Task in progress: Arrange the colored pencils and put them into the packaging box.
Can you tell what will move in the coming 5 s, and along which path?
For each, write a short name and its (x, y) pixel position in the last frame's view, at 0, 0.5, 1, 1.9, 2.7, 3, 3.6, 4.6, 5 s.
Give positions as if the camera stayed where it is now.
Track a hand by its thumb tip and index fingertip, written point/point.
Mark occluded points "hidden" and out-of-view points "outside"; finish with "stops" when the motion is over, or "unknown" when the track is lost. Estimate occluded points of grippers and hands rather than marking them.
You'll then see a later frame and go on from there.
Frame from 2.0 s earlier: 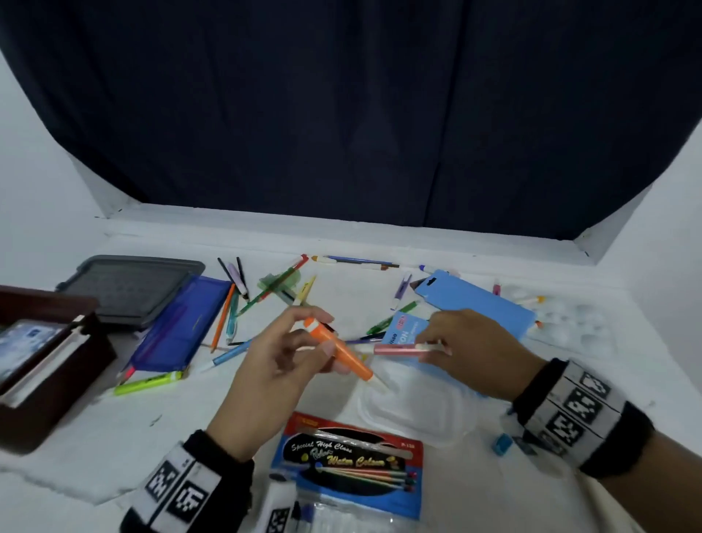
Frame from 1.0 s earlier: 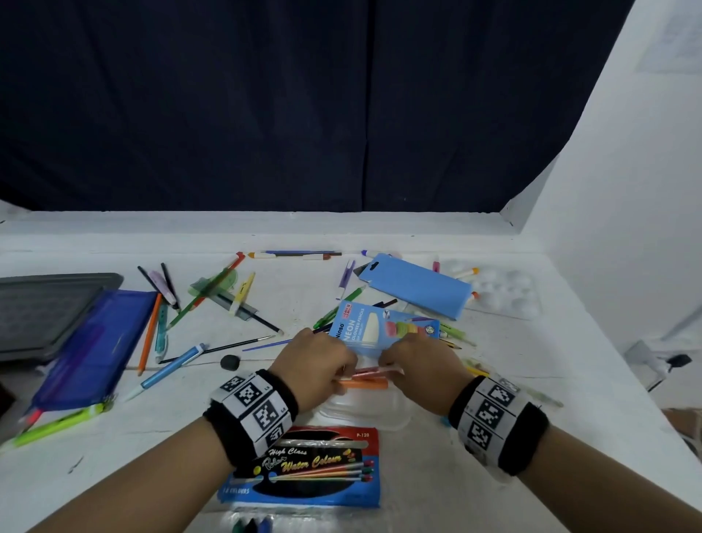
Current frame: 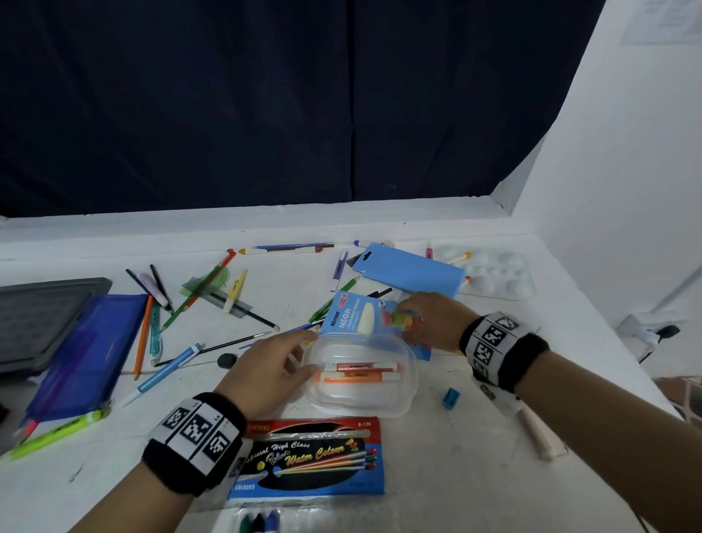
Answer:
blue Ninso Neon pencil box: (374, 321) (395, 290) (507, 230) (484, 252) (364, 450) (313, 461) (251, 442) (242, 460) (212, 505)
blue pencil box with large window: (408, 271) (408, 271) (419, 270) (383, 256) (232, 469) (236, 474) (151, 417) (123, 480) (103, 531)
left hand: (322, 364)/(324, 334) (325, 327)/(329, 311) (397, 287)/(405, 260) (380, 262)/(381, 264) (199, 501)/(226, 457) (229, 531)/(233, 414) (150, 477)/(162, 376) outside/(156, 420) outside/(162, 433)
right hand: (398, 335)/(405, 321) (418, 307)/(404, 278) (474, 303)/(493, 254) (452, 316)/(476, 261) (377, 465)/(357, 353) (361, 470)/(338, 357) (311, 466)/(317, 351) (305, 473)/(275, 370) (281, 519)/(235, 416)

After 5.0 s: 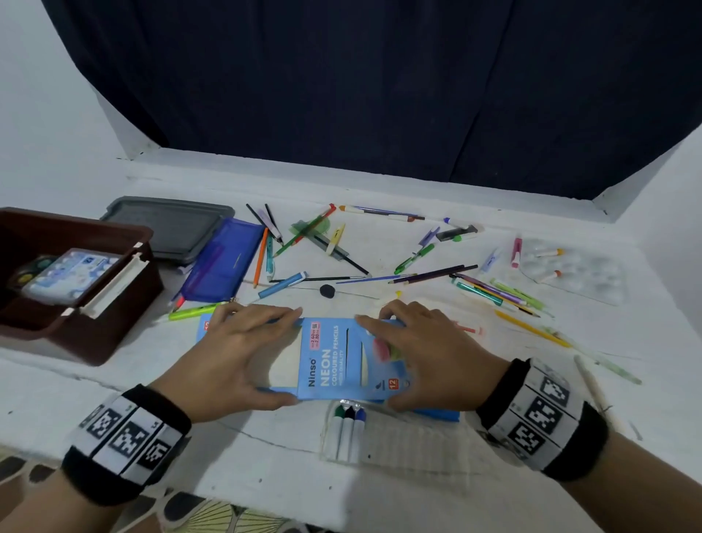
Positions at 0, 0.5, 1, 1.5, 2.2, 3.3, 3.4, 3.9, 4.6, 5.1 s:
blue Ninso Neon pencil box: (359, 360) (298, 354) (255, 340) (244, 403) (235, 400) (257, 391) stops
blue pencil box with large window: (274, 360) (219, 345) (210, 277) (264, 319) (273, 322) (275, 315) (273, 315) (294, 331) stops
yellow crayon in white wrapper: (393, 298) (393, 298) (393, 298) (393, 298) (393, 298) hidden hidden (346, 278) (426, 221) (437, 237)
left hand: (299, 404)/(303, 315) (237, 395)/(245, 299) (231, 307)/(232, 277) (263, 330)/(275, 313) (269, 343)/(278, 321) (274, 333)/(286, 310) (274, 332)/(285, 308) (286, 283)/(284, 281) (331, 203)/(325, 199) (329, 200)/(330, 197)
right hand: (386, 402)/(358, 318) (330, 399)/(313, 317) (258, 385)/(289, 322) (277, 395)/(284, 392) (284, 359)/(291, 355) (357, 305)/(354, 300) (353, 300)/(350, 295) (343, 251)/(333, 247) (414, 216)/(421, 208) (428, 231)/(434, 221)

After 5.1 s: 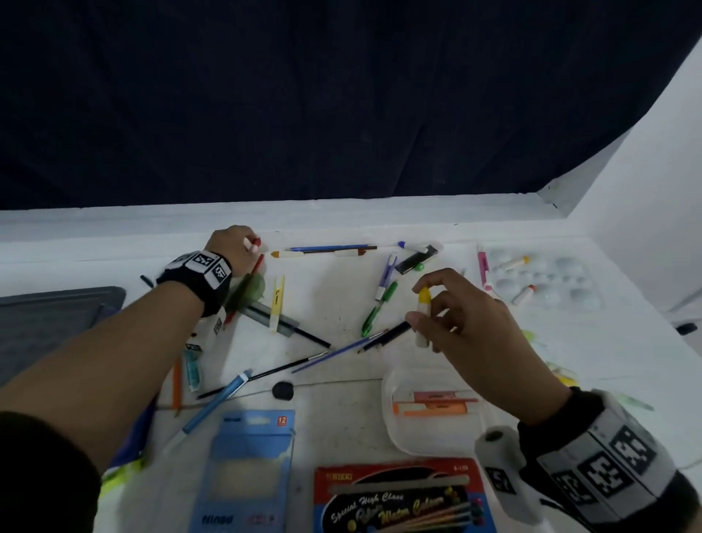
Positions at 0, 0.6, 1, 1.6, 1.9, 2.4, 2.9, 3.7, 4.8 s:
yellow crayon in white wrapper: (423, 316) (427, 520) outside outside outside outside outside stops
red crayon in white wrapper: (251, 244) (304, 501) outside outside outside outside outside stops
left hand: (256, 251)/(257, 245) (309, 513)/(309, 471) outside outside outside outside outside (356, 455)/(352, 461) (351, 253)/(361, 247)
right hand: (411, 313)/(415, 298) (409, 499)/(414, 494) outside outside outside outside outside (486, 408)/(487, 408) (437, 257)/(421, 257)

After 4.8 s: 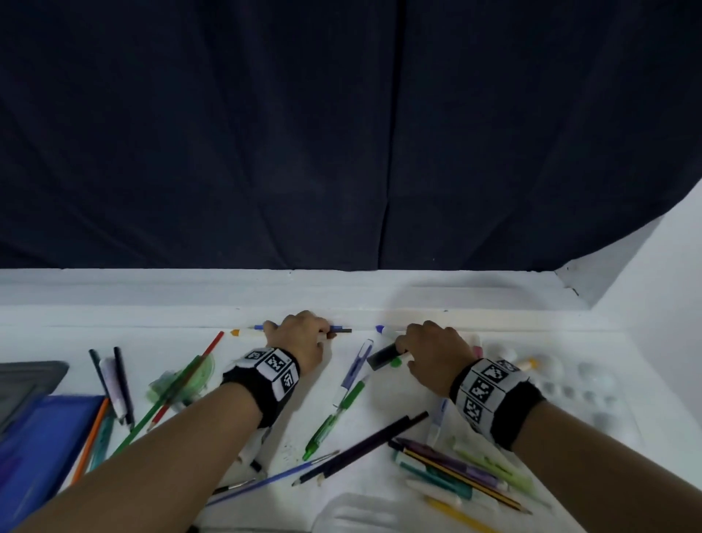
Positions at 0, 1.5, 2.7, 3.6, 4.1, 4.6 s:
brown crayon in white wrapper: (328, 335) outside outside outside outside hidden
green crayon in white wrapper: (401, 359) outside outside outside outside hidden
left hand: (317, 339)/(332, 330) outside outside outside outside outside
right hand: (415, 354)/(398, 350) outside outside outside outside outside

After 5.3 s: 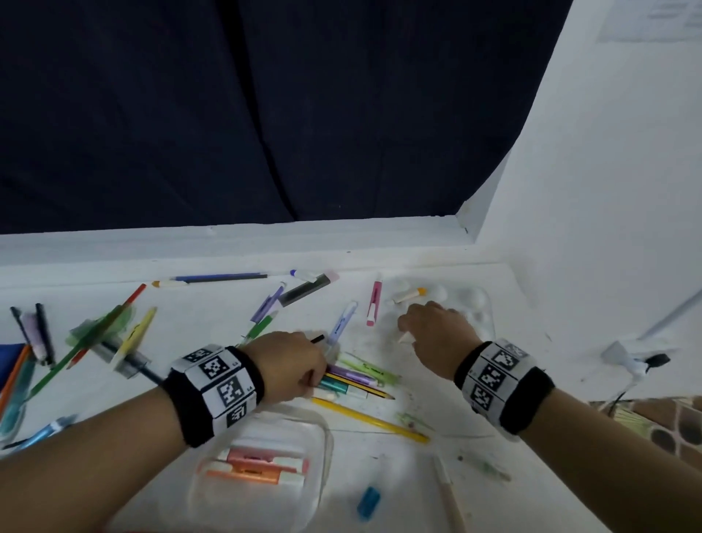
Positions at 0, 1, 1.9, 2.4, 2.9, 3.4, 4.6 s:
white crayon: hidden (226, 394) outside outside outside outside outside
orange crayon in white wrapper: (406, 336) (326, 389) outside outside outside outside outside
left hand: (314, 388)/(317, 386) (223, 401)/(238, 390) outside outside outside outside outside
right hand: (421, 332)/(402, 327) (315, 397)/(315, 391) outside outside outside outside outside

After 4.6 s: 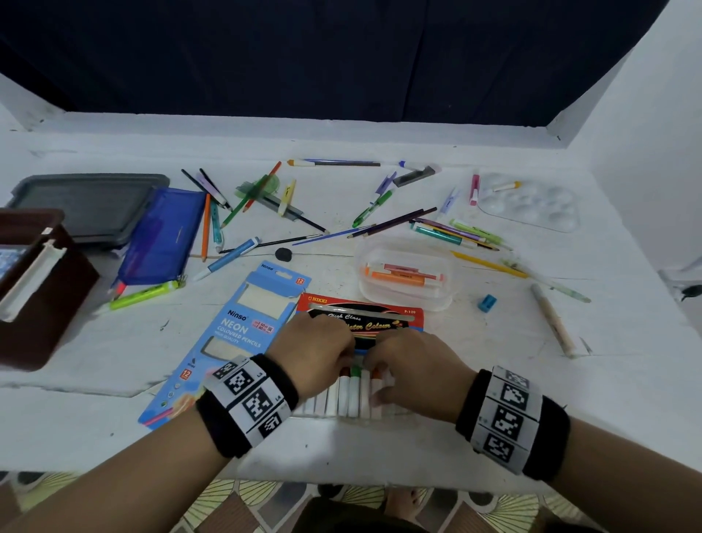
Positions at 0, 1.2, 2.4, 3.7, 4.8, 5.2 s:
ochre crayon in white wrapper: (301, 163) (301, 163) (304, 149) (388, 392) stops
blue crayon in white wrapper: (410, 166) (410, 166) (422, 140) (402, 382) (400, 394) (400, 395)
left hand: (357, 349)/(349, 353) (309, 163)/(305, 155) (300, 156)/(313, 151) (391, 379)/(393, 365) (385, 365)/(381, 360) (385, 355)/(376, 355)
right hand: (363, 398)/(360, 370) (428, 169)/(425, 167) (424, 151)/(422, 138) (395, 360)/(407, 362) (395, 377)/(398, 370) (383, 387)/(385, 372)

